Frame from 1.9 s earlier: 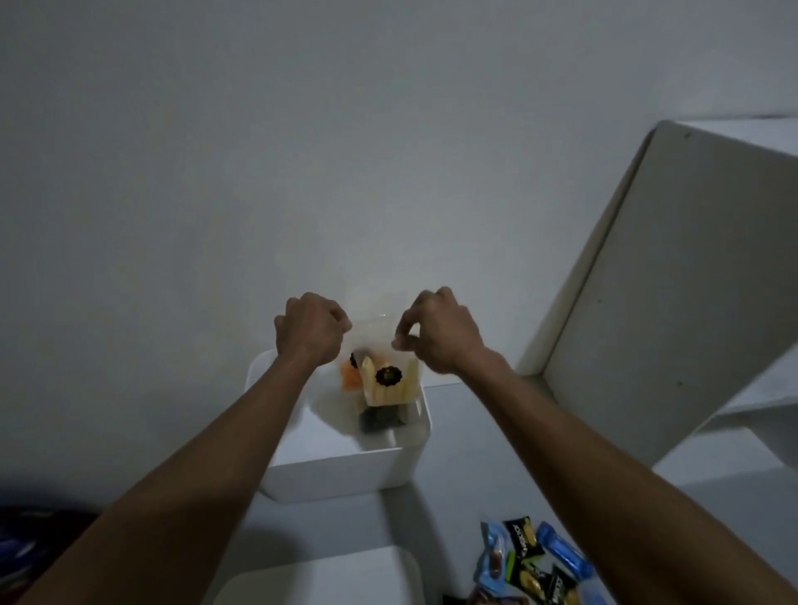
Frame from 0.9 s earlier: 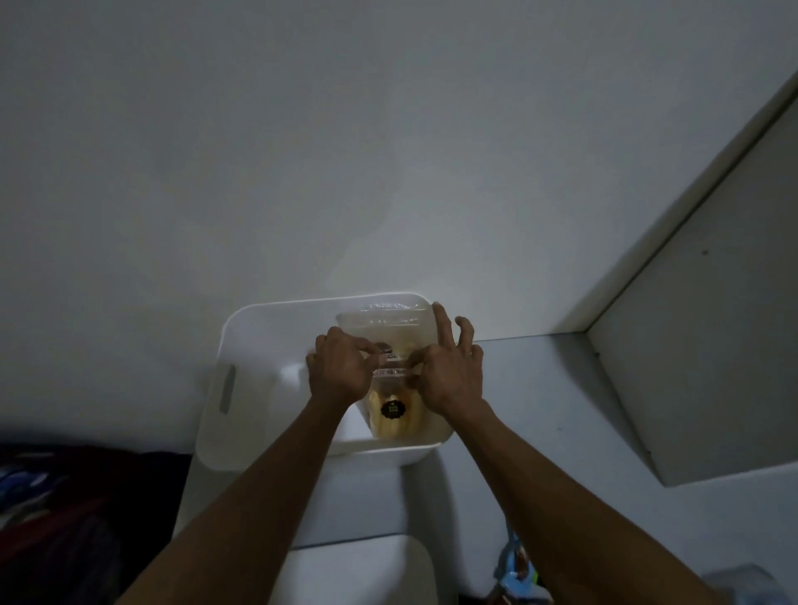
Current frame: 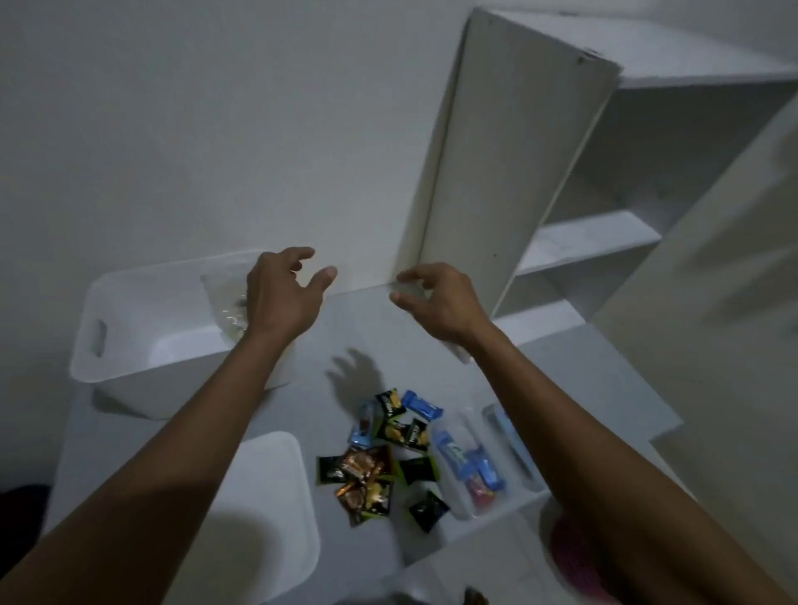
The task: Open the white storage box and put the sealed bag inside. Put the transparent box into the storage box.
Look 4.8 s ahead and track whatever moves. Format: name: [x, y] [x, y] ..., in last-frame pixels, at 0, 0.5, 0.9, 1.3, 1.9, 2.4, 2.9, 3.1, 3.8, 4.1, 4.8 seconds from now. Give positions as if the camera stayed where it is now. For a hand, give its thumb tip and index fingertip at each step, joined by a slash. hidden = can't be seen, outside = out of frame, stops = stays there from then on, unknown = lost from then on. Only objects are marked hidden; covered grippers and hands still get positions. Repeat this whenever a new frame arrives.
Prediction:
transparent box of light blue packets: [514, 443] [514, 443] [505, 442] [502, 444] [468, 441] [455, 451] [454, 452] [466, 443] [310, 392] [192, 397] [150, 288]
transparent box of blue and red packets: [469, 464] [469, 464] [469, 464] [469, 464] [469, 464] [479, 479] [481, 480] [495, 471] [338, 458] [204, 475] [150, 327]
left hand: [333, 268]/[313, 252] [551, 396]/[517, 372] [559, 440]/[528, 419] [554, 441]/[525, 422] [531, 447]/[484, 433] [495, 458]/[454, 434] [490, 460]/[453, 437] [503, 453]/[459, 434] [309, 426]/[249, 392] [133, 437]/[73, 394] [113, 280]/[83, 255]
right hand: [393, 292]/[399, 280] [585, 377]/[585, 357] [568, 422]/[562, 402] [569, 437]/[561, 412] [534, 438]/[522, 419] [506, 446]/[504, 420] [510, 446]/[506, 417] [531, 434]/[516, 405] [361, 399]/[370, 349] [216, 409]/[238, 352] [152, 268]/[176, 248]

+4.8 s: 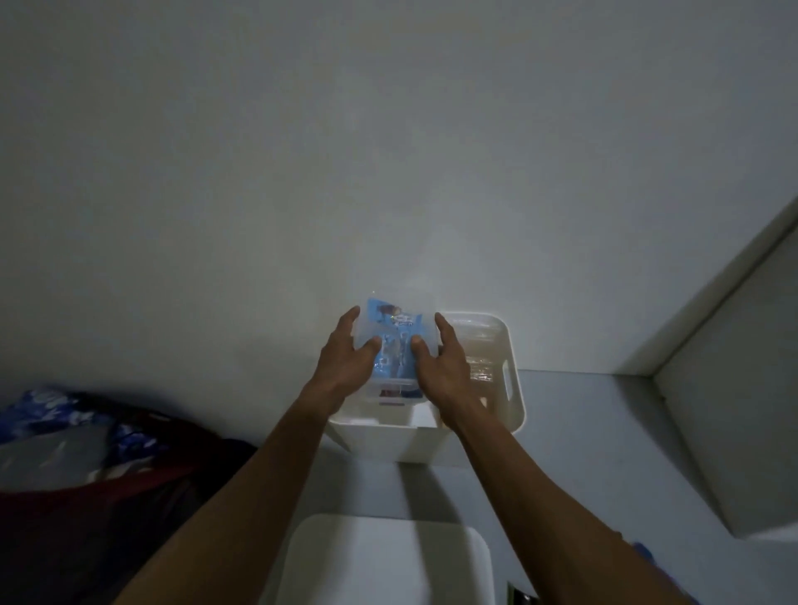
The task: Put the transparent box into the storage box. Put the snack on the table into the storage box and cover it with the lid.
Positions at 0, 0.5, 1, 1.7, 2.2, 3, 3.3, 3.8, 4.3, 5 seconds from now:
transparent box of light blue packets: [395, 341] [388, 373] stops
transparent box of blue and red packets: [394, 385] [390, 406] [386, 411] [388, 413] hidden hidden hidden hidden hidden hidden
bunch of brown and black snack packets: [521, 596] [521, 596] [521, 596] [521, 596] [521, 596] outside outside outside outside outside
bunch of black and green snack packets: outside outside outside outside outside outside outside [618, 603] [611, 602] [597, 595]
left hand: [380, 336]/[359, 304] [383, 379]/[360, 347] [384, 377]/[356, 346] [381, 359]/[360, 330] [471, 475]/[434, 412] outside outside/[554, 604] outside outside outside/[558, 596]
right hand: [416, 334]/[435, 313] [400, 374]/[420, 354] [398, 382]/[417, 358] [408, 371]/[428, 346] [557, 499]/[567, 452] outside outside/[649, 603] outside outside/[613, 596] outside/[621, 588]

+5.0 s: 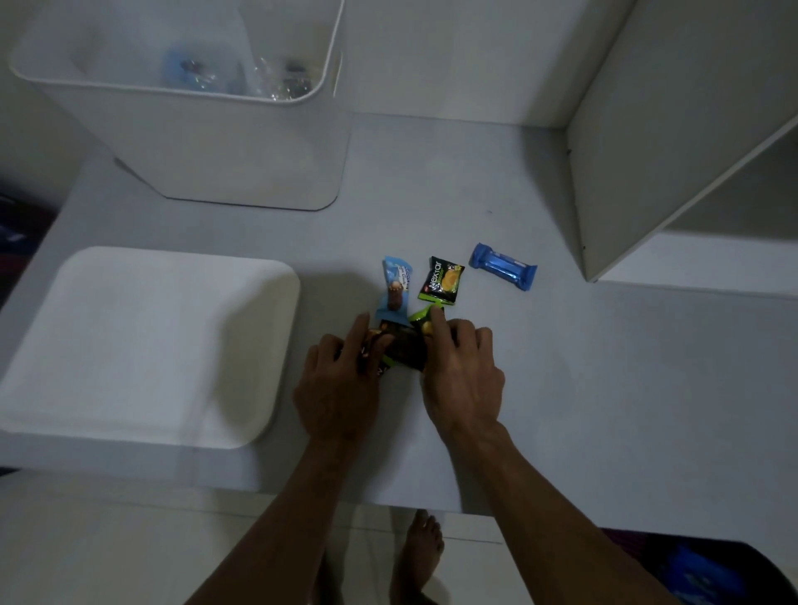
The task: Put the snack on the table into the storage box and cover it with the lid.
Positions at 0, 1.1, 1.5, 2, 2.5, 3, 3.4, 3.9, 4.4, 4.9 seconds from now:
bunch of brown and black snack packets: [372, 351] outside [231, 22] [253, 128] [253, 128] [253, 128] hidden hidden hidden hidden
bunch of black and green snack packets: [426, 337] outside [285, 46] [295, 115] stops
light blue and black snack packet pair: [419, 284] [419, 284] [419, 284] [419, 284] [419, 284] [428, 282] [425, 284] [409, 281] outside [192, 2]
dark blue snack bar: [503, 266] [503, 266] [503, 266] [503, 266] [503, 266] [486, 253] [491, 250] [512, 246] outside outside
left hand: [381, 338]/[360, 319] outside outside outside [376, 4]/[376, 16] [462, 257]/[439, 234] [463, 277]/[440, 263] [447, 257]/[422, 239] outside outside
right hand: [426, 370]/[437, 317] outside outside outside [536, 83]/[559, 81] [489, 249]/[501, 227] [486, 256]/[499, 233] [511, 247]/[526, 224] outside outside

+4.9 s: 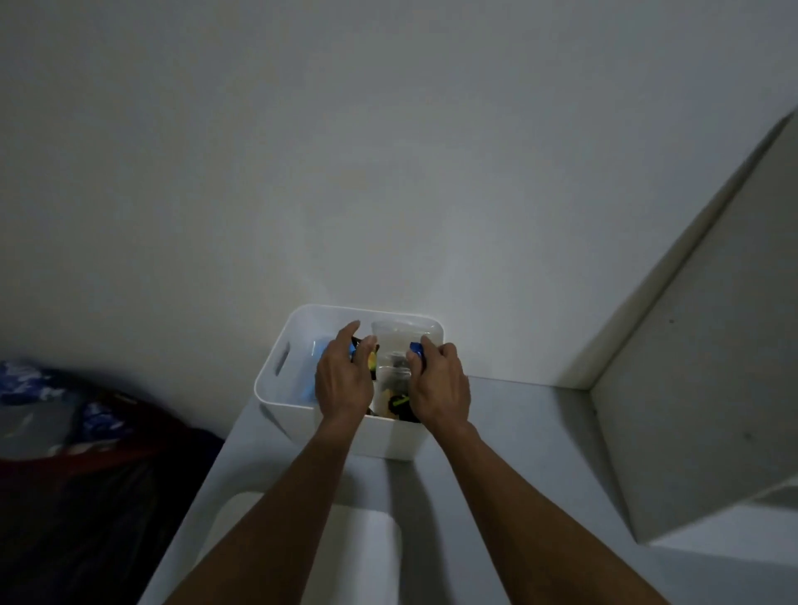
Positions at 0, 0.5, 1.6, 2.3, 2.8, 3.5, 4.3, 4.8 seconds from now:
dark blue snack bar: [418, 351] [384, 410] hidden hidden hidden hidden hidden hidden
white storage box lid: [318, 558] [318, 558] [285, 603] outside [288, 497] [343, 363] [356, 360] [354, 359]
left hand: [366, 336]/[354, 322] [371, 347]/[354, 330] outside/[193, 571] outside/[174, 581] [216, 536]/[182, 465] [306, 376]/[267, 347] [324, 370]/[284, 344] [319, 365]/[286, 343]
right hand: [415, 351]/[421, 341] [418, 359]/[431, 346] outside/[400, 602] outside [342, 562]/[421, 534] [383, 375]/[438, 364] [408, 371]/[446, 365] [405, 373]/[440, 366]

